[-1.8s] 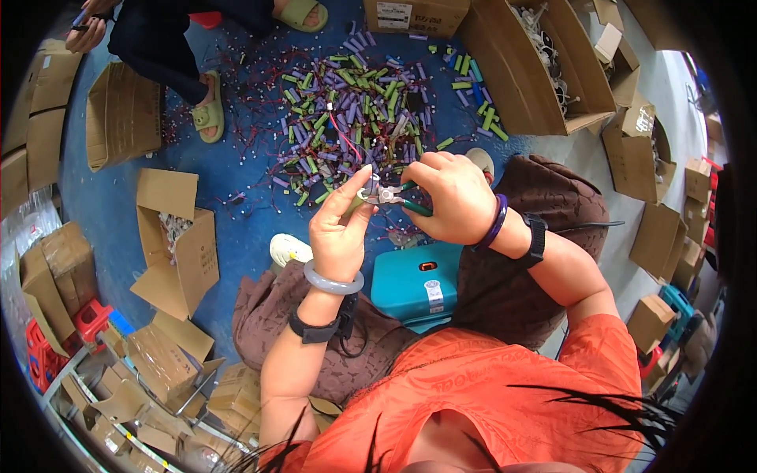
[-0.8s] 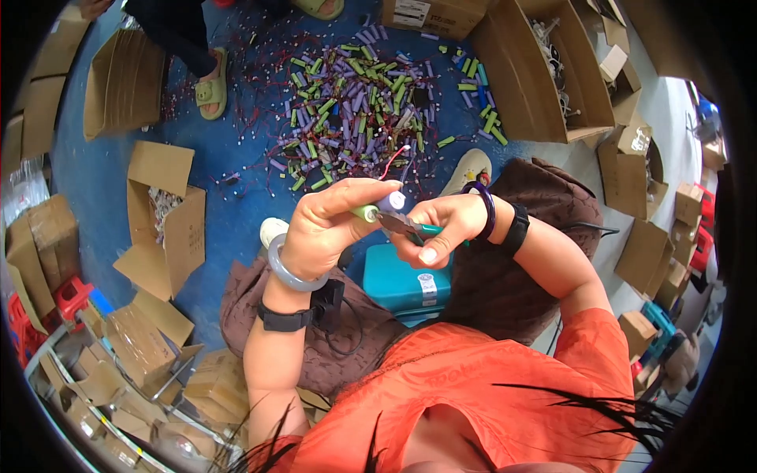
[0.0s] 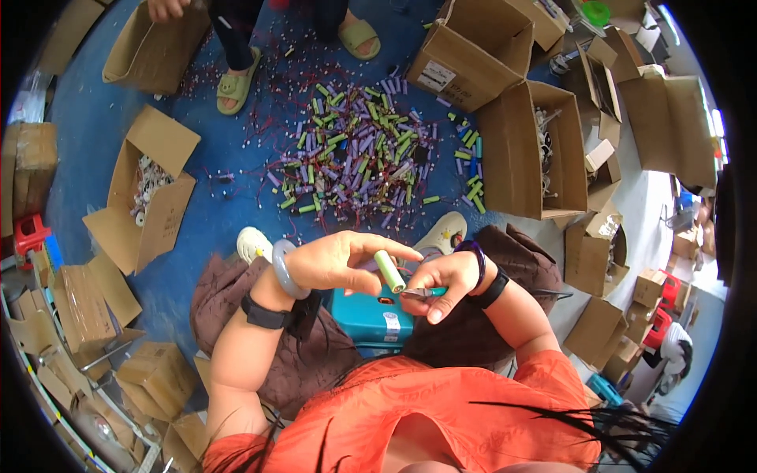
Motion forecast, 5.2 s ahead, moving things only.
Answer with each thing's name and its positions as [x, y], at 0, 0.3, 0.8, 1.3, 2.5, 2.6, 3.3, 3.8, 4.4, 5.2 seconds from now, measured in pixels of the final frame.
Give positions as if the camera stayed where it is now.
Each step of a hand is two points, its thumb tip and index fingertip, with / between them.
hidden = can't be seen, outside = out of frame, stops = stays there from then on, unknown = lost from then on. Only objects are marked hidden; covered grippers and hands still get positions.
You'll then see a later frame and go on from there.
green-handled cutting pliers: [426, 292] [420, 267] [394, 230] [413, 241] [394, 224] [394, 225] [397, 232] [409, 227] [449, 191] [434, 188]
bunch of green and purple batteries: [389, 271] [402, 236] [359, 213] [382, 209] [356, 219] [356, 220] [360, 223] [361, 216] [333, 255] [318, 220]
left hand: [381, 295]/[412, 258] [384, 221]/[392, 221] [370, 225]/[369, 209] [382, 214]/[388, 201] [369, 220]/[380, 198] [369, 220]/[381, 198] [372, 220]/[379, 204] [379, 210]/[379, 197] [336, 191]/[351, 200] [347, 205]/[350, 205]
right hand: [432, 328]/[438, 312] [428, 297]/[433, 291] [392, 252]/[404, 258] [403, 240]/[413, 270] [399, 240]/[412, 225] [399, 240]/[413, 224] [391, 251]/[404, 244] [423, 244]/[429, 224] [442, 198]/[446, 196] [438, 197]/[434, 190]

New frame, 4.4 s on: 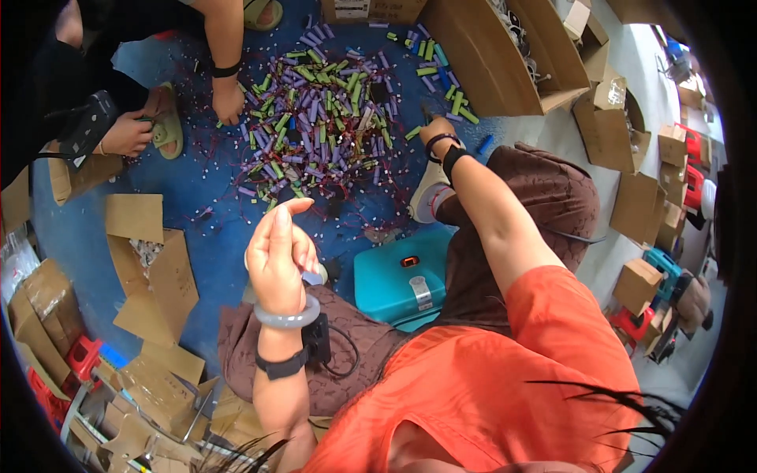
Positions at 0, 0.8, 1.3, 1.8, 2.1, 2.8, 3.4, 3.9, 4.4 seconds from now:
green-handled cutting pliers: [428, 116] [411, 119] [400, 133] [376, 165] [405, 166] [379, 181] [410, 211] [420, 201] [420, 158]
bunch of green and purple batteries: [310, 277] [278, 246] [289, 255] [319, 231] [324, 239] [319, 233] [342, 232] [342, 233] [326, 232]
green cylindrical battery: [413, 132] [413, 132] [411, 155] [340, 207] [334, 230] [324, 214] [347, 221] [344, 226] [324, 227]
purple cylindrical battery: hidden hidden hidden hidden hidden [358, 160] [378, 233] [372, 215] [351, 200]
red wire with white connector: hidden hidden hidden [343, 132] [375, 146] [350, 170] [373, 207] [364, 187] [372, 145]
left hand: [278, 209]/[304, 203] [299, 216]/[305, 211] [310, 226]/[314, 219] [344, 213]/[333, 189] [364, 227]/[356, 214] [344, 213]/[336, 191] [371, 221]/[372, 195] [375, 223]/[374, 206] [351, 218]/[344, 192]
right hand: [424, 127]/[428, 122] [420, 127]/[413, 121] [421, 153]/[420, 145] [375, 202]/[372, 189] [391, 210]/[386, 194] [401, 181]/[376, 164] [402, 241]/[378, 219] [408, 238]/[383, 211] [425, 169]/[410, 145]

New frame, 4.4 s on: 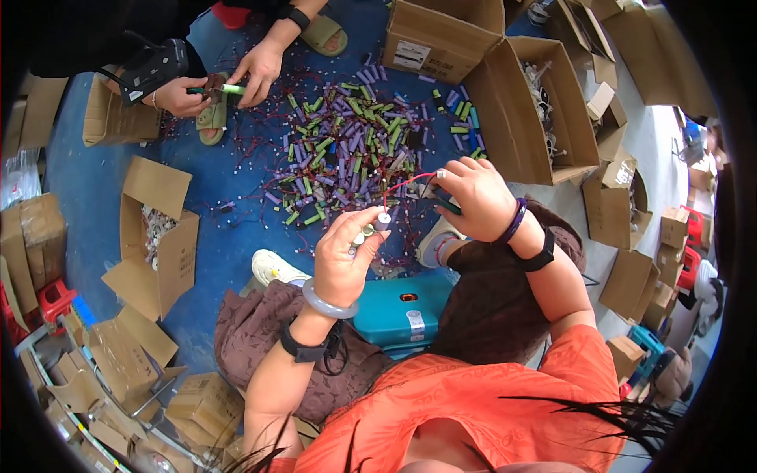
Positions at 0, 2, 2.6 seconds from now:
green-handled cutting pliers: [445, 201] [410, 227] [436, 231]
green cylindrical battery: [368, 231] [359, 245] [354, 241]
purple cylindrical battery: [383, 221] [374, 235] [369, 233]
red wire with white connector: [409, 181] [423, 226] hidden
left hand: [380, 236]/[380, 213] [388, 246]/[389, 225] [371, 243]/[373, 223]
right hand: [447, 211]/[438, 188] [428, 234]/[408, 217] [452, 239]/[435, 224]

